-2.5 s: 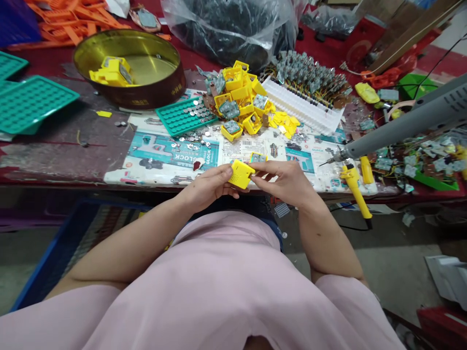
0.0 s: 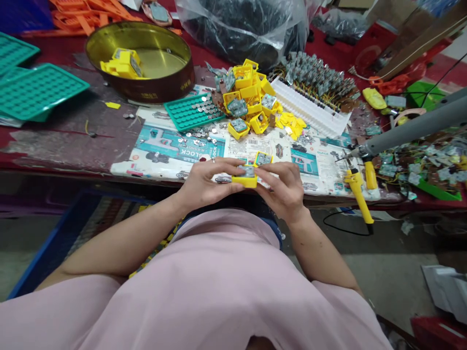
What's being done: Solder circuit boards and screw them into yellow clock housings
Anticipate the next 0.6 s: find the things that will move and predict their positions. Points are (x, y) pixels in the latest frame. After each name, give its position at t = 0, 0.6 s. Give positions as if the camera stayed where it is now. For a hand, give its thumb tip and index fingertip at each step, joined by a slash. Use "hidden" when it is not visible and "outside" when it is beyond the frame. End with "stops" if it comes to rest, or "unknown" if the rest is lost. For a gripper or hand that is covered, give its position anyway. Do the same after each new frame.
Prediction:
yellow clock housing with circuit board: (245, 177) (239, 162)
left hand: (246, 186)/(243, 174) (229, 155)/(245, 159)
right hand: (255, 182)/(253, 170) (261, 169)/(255, 158)

